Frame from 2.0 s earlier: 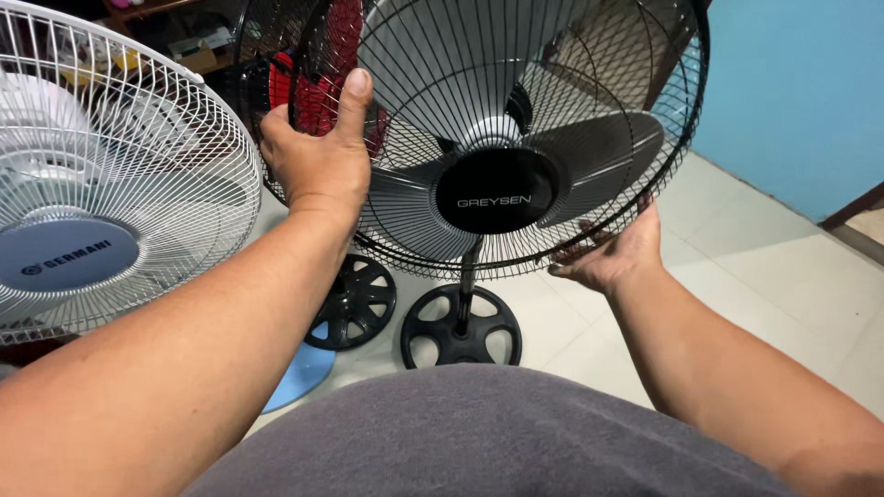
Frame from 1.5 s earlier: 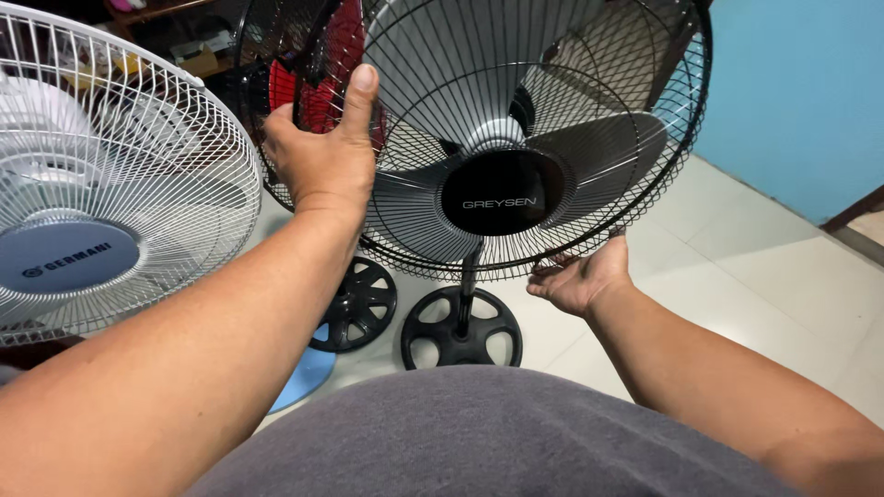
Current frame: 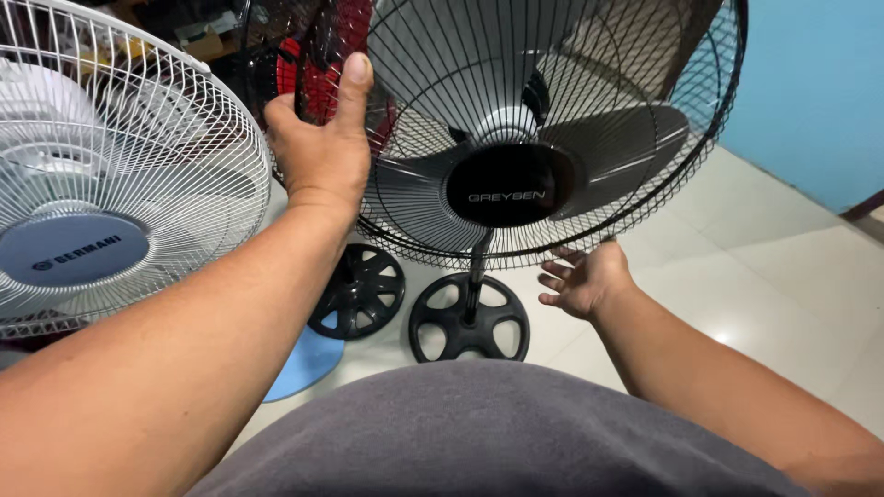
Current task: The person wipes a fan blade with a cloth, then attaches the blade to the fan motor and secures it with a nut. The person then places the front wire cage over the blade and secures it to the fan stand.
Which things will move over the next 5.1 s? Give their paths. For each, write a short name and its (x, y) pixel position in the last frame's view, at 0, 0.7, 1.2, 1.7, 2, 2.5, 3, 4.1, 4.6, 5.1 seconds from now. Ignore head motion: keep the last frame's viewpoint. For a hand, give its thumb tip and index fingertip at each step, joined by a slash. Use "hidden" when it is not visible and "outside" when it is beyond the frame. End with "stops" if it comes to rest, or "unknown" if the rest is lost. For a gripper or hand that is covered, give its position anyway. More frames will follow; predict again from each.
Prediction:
black wire fan cage: (514, 117) (509, 119) (493, 118) (495, 121) (499, 117) (480, 113) (526, 132) (545, 179) (540, 182) (535, 191)
left hand: (367, 67)/(292, 93) (321, 196)/(364, 208) (357, 247)/(359, 242) (363, 248)/(360, 242) (361, 247)/(364, 238) (355, 232)/(358, 226) (378, 247)/(386, 243) (395, 235)/(391, 225) (396, 231)/(389, 227) (406, 235)/(395, 231)
right hand: (612, 231)/(557, 251) (664, 200)/(597, 195) (632, 193)/(575, 194) (623, 193)/(574, 195) (620, 204)/(572, 198) (610, 211)/(571, 217) (547, 269)/(482, 272) (409, 247)/(399, 240) (413, 244)/(406, 239) (431, 262)/(423, 254)

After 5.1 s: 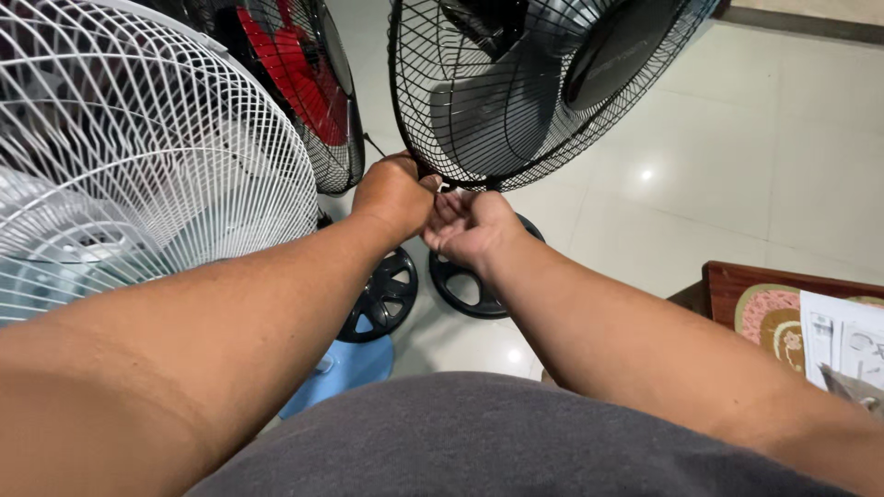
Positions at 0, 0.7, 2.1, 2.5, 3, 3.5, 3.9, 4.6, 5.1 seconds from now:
black wire fan cage: (546, 69) (561, 47) outside outside outside outside outside outside outside
left hand: (439, 177)/(421, 180) (445, 123)/(363, 8) (492, 6)/outside outside outside/(389, 11) outside/(402, 30) outside (555, 28)/outside (530, 24)/outside
right hand: (461, 197)/(452, 193) (473, 198)/(447, 195) (659, 141)/(621, 165) outside outside outside outside outside outside

